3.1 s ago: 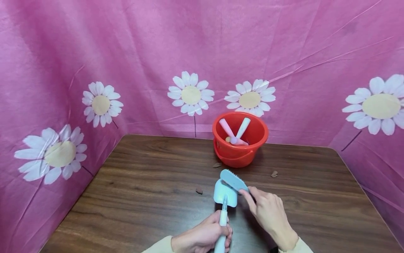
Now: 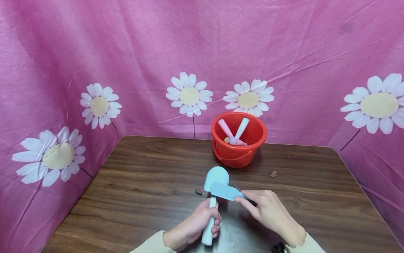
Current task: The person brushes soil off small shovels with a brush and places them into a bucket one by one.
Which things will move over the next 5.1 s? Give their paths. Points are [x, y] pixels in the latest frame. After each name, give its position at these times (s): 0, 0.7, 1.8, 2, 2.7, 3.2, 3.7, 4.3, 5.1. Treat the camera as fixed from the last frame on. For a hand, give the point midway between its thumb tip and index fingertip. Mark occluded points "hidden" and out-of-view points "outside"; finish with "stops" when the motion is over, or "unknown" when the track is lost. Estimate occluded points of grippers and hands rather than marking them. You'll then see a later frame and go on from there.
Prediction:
light blue toy shovel: [213, 199] [219, 197] [224, 200] [223, 201] [223, 200] [219, 200] [222, 200] [224, 202] [218, 200]
blue scrub brush: [232, 193] [236, 178] [230, 183] [225, 192] [239, 180] [236, 187] [232, 187] [240, 177] [237, 187]
left hand: [222, 218] [231, 219] [234, 223] [234, 222] [232, 223] [227, 221] [232, 222] [232, 226] [223, 222]
right hand: [242, 200] [245, 190] [241, 194] [237, 203] [248, 190] [248, 196] [243, 199] [250, 190] [249, 197]

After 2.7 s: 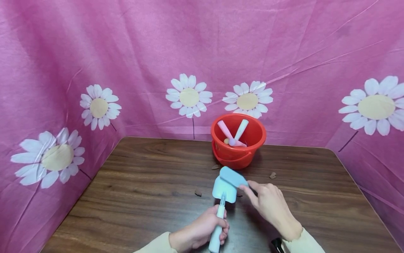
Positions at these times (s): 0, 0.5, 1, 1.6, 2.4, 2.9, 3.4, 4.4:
light blue toy shovel: [223, 201] [219, 201] [222, 201] [224, 203] [218, 201] [220, 201] [230, 168] [224, 130]
blue scrub brush: [239, 181] [236, 188] [232, 188] [240, 178] [237, 188] [253, 185] [261, 184] [268, 185]
left hand: [232, 224] [227, 222] [232, 223] [232, 227] [223, 224] [220, 227] [221, 179] [219, 128]
right hand: [247, 191] [247, 197] [243, 200] [250, 191] [249, 198] [265, 197] [272, 197] [279, 196]

